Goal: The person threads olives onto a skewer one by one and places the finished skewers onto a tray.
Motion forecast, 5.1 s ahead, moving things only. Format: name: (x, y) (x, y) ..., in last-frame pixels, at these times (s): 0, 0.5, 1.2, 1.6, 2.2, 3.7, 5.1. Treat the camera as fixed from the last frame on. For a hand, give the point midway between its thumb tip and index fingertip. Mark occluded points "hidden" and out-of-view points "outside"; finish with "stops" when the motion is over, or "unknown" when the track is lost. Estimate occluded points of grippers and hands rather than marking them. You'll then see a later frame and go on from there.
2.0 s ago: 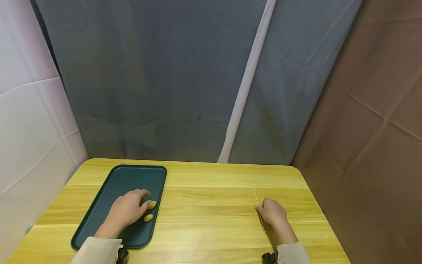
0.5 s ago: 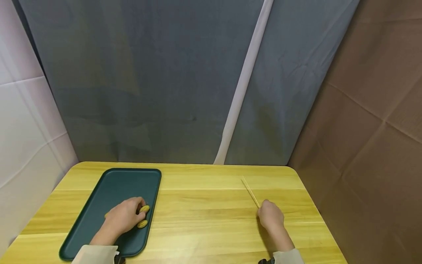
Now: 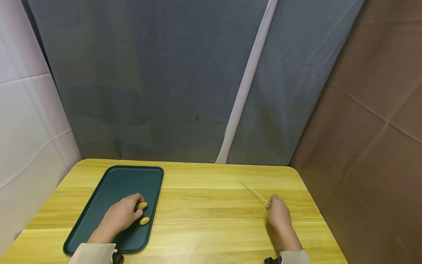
left hand: (135, 207) (136, 206) (139, 204) (137, 207) (137, 199) (140, 208) (142, 202)

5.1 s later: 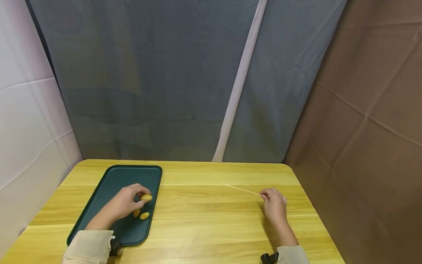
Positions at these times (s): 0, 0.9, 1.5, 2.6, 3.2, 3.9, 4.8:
thin wooden skewer: (246, 191) (243, 189) (239, 192) (230, 195) (228, 196) (215, 196) (209, 197)
yellow olive: (146, 197) (154, 196) (158, 195) (165, 196) (169, 197) (172, 197) (175, 199)
left hand: (142, 198) (149, 196) (153, 195) (160, 196) (163, 197) (166, 197) (169, 199)
right hand: (251, 194) (249, 195) (247, 195) (239, 196) (238, 197) (232, 195) (224, 196)

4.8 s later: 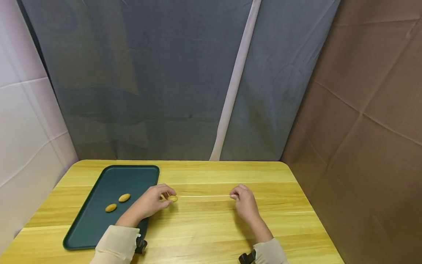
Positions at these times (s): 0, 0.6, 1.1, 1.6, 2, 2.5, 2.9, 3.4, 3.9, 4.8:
thin wooden skewer: (206, 196) (205, 197) (203, 198) (202, 198) (201, 199) (201, 200) (200, 200) (199, 200) (197, 201) (195, 202)
yellow olive: (172, 198) (174, 198) (174, 199) (174, 200) (175, 201) (176, 203) stops
right hand: (221, 195) (219, 196) (218, 197) (216, 197) (216, 198) (215, 198) (215, 198) (215, 198) (214, 199) (212, 200)

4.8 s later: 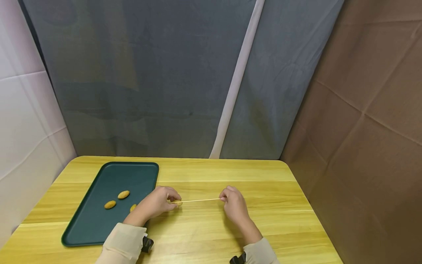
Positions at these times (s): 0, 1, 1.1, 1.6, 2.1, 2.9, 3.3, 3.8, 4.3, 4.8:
thin wooden skewer: (194, 200) (192, 201) (192, 202) (190, 202) (190, 203) (188, 203) (188, 203) (186, 203) (184, 204) (183, 204)
right hand: (211, 198) (209, 199) (209, 199) (207, 200) (207, 200) (206, 201) (205, 201) (204, 201) (202, 202) (201, 203)

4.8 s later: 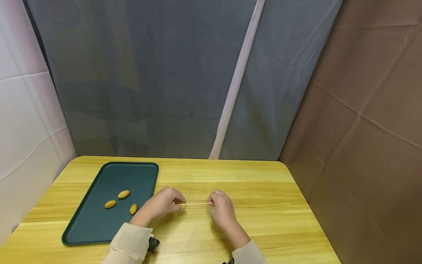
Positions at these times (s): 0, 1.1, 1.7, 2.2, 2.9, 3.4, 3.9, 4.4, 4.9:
thin wooden skewer: (182, 204) (179, 204) (178, 202) (179, 203) (178, 204) (177, 205) (173, 207) stops
yellow olive: (183, 205) (185, 205) (182, 204) (183, 204) (185, 205) (187, 206) (189, 207) stops
right hand: (200, 203) (194, 202) (201, 202) (201, 202) (200, 203) (199, 204) (196, 206) (194, 207) (193, 208)

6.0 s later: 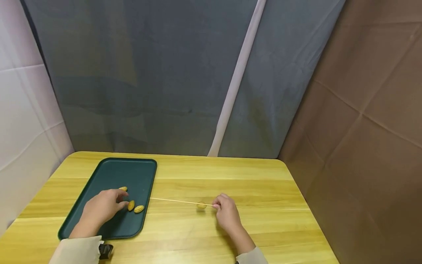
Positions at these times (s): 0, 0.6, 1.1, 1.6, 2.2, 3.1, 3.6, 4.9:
yellow olive: (131, 205) (132, 206) (129, 205) (141, 199) (143, 198) (149, 201) (151, 200) (157, 204)

